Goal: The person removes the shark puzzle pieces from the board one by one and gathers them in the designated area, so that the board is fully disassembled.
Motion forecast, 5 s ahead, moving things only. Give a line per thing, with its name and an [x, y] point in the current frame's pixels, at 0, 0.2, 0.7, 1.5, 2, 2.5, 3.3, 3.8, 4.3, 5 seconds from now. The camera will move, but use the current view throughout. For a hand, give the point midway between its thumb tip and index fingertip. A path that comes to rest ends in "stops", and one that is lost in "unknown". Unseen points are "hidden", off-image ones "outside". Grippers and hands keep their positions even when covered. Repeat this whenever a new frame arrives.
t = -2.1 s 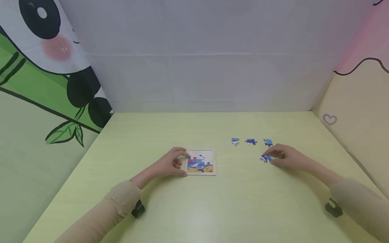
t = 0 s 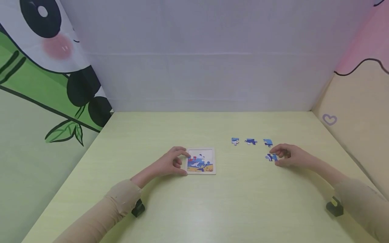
light blue and white puzzle piece: [201, 161] [201, 161] [201, 161] [201, 161] [200, 161] [200, 160] [200, 161] [200, 160] [201, 160] [224, 152]
right hand: [267, 158] [264, 155] [234, 147] [198, 158] [194, 159] [194, 159] [194, 158] [194, 158] [196, 156] [218, 151]

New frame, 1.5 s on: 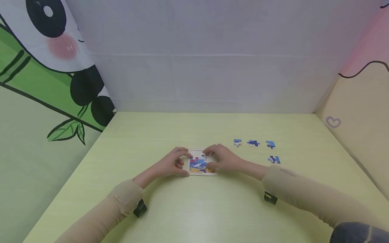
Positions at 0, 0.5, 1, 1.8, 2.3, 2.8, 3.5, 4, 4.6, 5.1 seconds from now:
light blue and white puzzle piece: [202, 162] [202, 162] [202, 161] [202, 162] [202, 161] [203, 161] [226, 153] [239, 157] [253, 160] [256, 159]
right hand: [200, 159] [196, 160] [196, 160] [196, 159] [196, 159] [198, 157] [221, 152] [233, 155] [247, 158] [251, 158]

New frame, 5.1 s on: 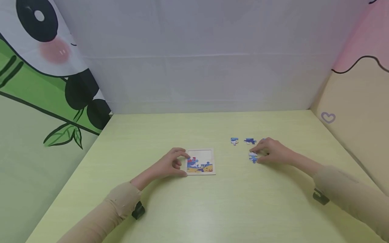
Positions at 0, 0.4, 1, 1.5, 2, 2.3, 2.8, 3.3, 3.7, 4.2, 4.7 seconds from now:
right hand: [248, 156] [248, 156] [247, 156] [245, 156] [225, 148] [209, 148] [192, 159] [191, 161] [189, 161] [189, 160] [193, 157]

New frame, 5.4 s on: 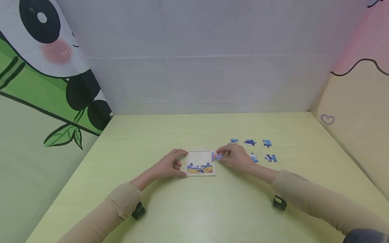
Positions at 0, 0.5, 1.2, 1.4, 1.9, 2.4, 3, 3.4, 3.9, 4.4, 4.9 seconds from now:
blue and red puzzle piece: [217, 157] [231, 158] [238, 159] stops
right hand: [212, 157] [227, 158] [233, 159] [233, 159] [233, 159] [233, 159] [233, 159] [233, 159] [233, 158] [233, 159] [217, 156]

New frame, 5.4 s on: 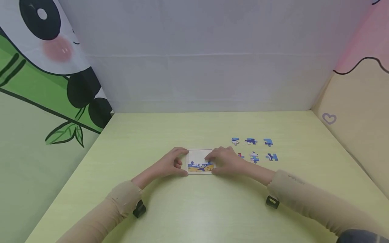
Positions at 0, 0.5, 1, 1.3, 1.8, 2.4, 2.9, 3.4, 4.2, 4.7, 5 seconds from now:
orange and blue corner puzzle piece: [209, 167] [209, 167] [209, 167] [209, 167] [209, 167] [209, 167] [209, 168] [210, 167] [239, 173] [263, 177] [273, 176]
right hand: [203, 165] [202, 167] [202, 167] [202, 167] [202, 169] [204, 170] [203, 169] [205, 168] [230, 172] [255, 176] [264, 176]

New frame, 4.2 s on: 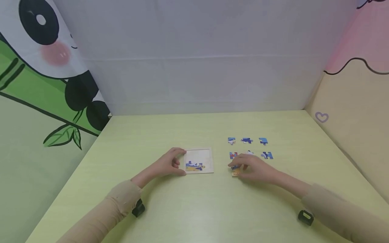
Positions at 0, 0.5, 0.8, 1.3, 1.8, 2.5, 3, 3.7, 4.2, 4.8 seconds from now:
orange and blue corner puzzle piece: [235, 171] [259, 174] [268, 174] [274, 172] [274, 172] [274, 172] [274, 172] [273, 172] [273, 172] hidden
right hand: [227, 170] [251, 173] [259, 174] [265, 172] [266, 172] [265, 172] [266, 172] [262, 166] [237, 158] [205, 157]

